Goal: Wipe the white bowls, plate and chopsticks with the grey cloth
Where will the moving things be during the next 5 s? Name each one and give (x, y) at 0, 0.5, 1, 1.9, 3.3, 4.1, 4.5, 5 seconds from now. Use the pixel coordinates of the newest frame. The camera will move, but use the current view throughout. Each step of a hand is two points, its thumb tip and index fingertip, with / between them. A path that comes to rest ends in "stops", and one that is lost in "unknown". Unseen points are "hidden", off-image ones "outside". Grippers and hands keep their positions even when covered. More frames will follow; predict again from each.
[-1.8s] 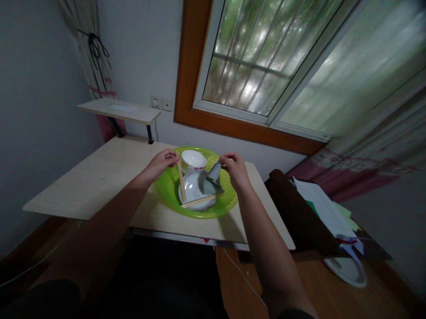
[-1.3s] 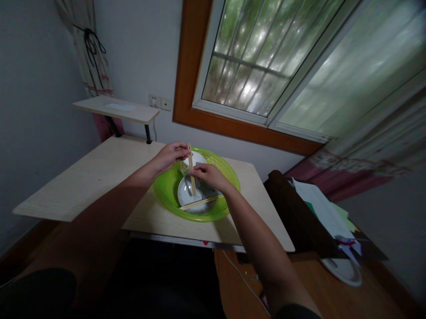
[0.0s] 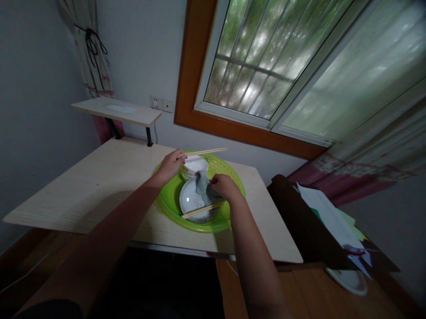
pair of wooden chopsticks: (203, 152) (203, 156) (202, 162) (195, 168) (198, 165) (197, 165) (199, 166) (198, 168)
grey cloth: (206, 186) (209, 184) (227, 175) (206, 183) (211, 184) (212, 184) (208, 186) (206, 187)
left hand: (185, 157)/(185, 159) (189, 158)/(188, 160) (192, 163)/(191, 165) (198, 170)/(197, 172) (191, 164)/(191, 166) (189, 163)/(190, 166) (191, 166)/(192, 168) (192, 168)/(193, 170)
right hand: (213, 187)/(212, 185) (217, 172)/(219, 169) (237, 162)/(241, 161) (200, 174)/(199, 170) (212, 169)/(212, 166) (213, 169)/(213, 166) (208, 171)/(208, 167) (206, 172)/(207, 169)

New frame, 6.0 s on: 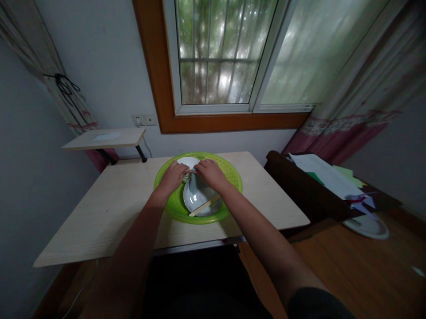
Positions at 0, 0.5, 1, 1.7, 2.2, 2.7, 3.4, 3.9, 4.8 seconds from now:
pair of wooden chopsticks: (190, 171) (190, 165) (187, 165) (194, 169) (197, 162) (197, 162) (204, 159) (197, 162) (205, 157)
grey cloth: (198, 185) (206, 180) (194, 176) (194, 179) (187, 178) (188, 178) stops
left hand: (186, 171)/(189, 172) (182, 166)/(184, 168) (182, 166)/(185, 167) (192, 173)/(192, 168) (186, 168)/(185, 166) (186, 168)/(185, 166) (188, 168)/(186, 167) (188, 169)/(187, 167) (186, 166)/(185, 164)
right hand: (195, 173)/(194, 170) (205, 166)/(204, 164) (198, 171)/(199, 160) (199, 170)/(200, 169) (212, 157)/(210, 161) (215, 154)/(215, 158) (225, 150)/(223, 154) (215, 154)/(215, 156) (225, 150)/(226, 152)

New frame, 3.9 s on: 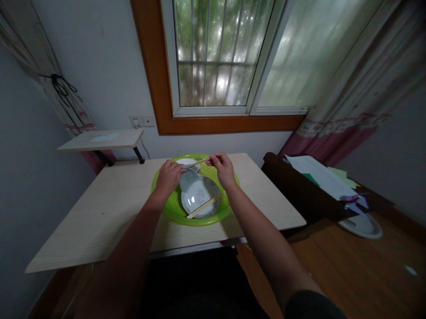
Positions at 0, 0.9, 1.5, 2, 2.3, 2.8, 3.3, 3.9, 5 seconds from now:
pair of wooden chopsticks: (195, 164) (203, 159) (187, 167) (203, 159) (199, 161) (193, 163) (195, 163) (206, 159) (200, 158)
grey cloth: (188, 179) (187, 177) (188, 177) (187, 176) (188, 177) (188, 178) (189, 178) (187, 176) (201, 170)
right hand: (213, 156)/(213, 158) (223, 152)/(224, 153) (199, 165)/(200, 167) (222, 151)/(222, 154) (216, 154)/(216, 157) (210, 156)/(211, 158) (213, 156)/(214, 157) (229, 150)/(229, 154) (222, 151)/(222, 154)

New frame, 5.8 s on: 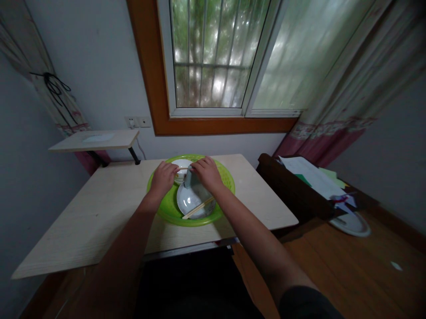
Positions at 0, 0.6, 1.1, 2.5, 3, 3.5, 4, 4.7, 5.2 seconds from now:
left hand: (179, 169)/(180, 172) (165, 163)/(169, 166) (181, 172)/(183, 174) (164, 163)/(169, 165) (181, 172)/(184, 173) (166, 164)/(170, 167) (178, 170)/(179, 173) (177, 169)/(179, 172) (178, 169)/(181, 168)
right hand: (190, 170)/(189, 167) (202, 165)/(199, 162) (189, 172)/(186, 170) (199, 167)/(197, 166) (189, 173)/(187, 172) (201, 166)/(198, 164) (192, 171)/(189, 169) (193, 172)/(190, 170) (196, 170)/(192, 170)

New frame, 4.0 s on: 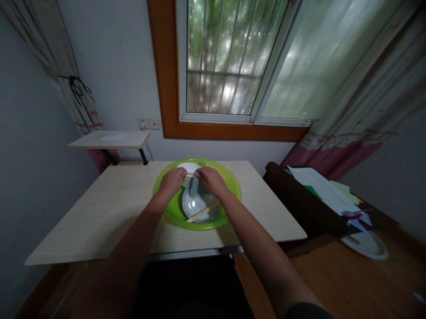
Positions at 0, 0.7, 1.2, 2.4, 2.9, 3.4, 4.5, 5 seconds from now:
left hand: (185, 173)/(186, 176) (184, 172)/(186, 175) (186, 172)/(188, 171) (190, 176)/(191, 178) (176, 167)/(180, 169) (185, 173)/(187, 176) (176, 165)/(178, 169) (188, 173)/(187, 176)

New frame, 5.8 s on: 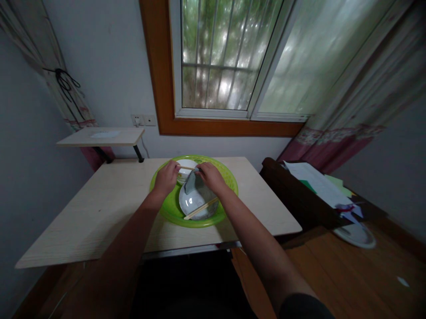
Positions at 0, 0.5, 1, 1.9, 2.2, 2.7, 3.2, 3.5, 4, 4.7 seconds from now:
pair of wooden chopsticks: (188, 168) (185, 166) (183, 165) (181, 162) (179, 161) (183, 168) (181, 167) (187, 171) stops
grey cloth: (196, 183) (196, 181) (198, 181) (200, 179) (208, 171) (198, 176) (196, 176) (195, 176) stops
left hand: (179, 167)/(180, 170) (172, 164)/(173, 166) (169, 161)/(170, 165) (162, 159)/(164, 164) (156, 159)/(159, 164) (167, 160)/(169, 166) (165, 160)/(168, 166) (181, 169)/(182, 173) (180, 168)/(181, 171) (185, 171)/(185, 175)
right hand: (197, 172)/(195, 170) (198, 171)/(196, 169) (200, 171)/(199, 169) (204, 167)/(203, 166) (218, 160)/(218, 162) (199, 166)/(199, 168) (196, 174)/(196, 171) (195, 175)/(194, 170) stops

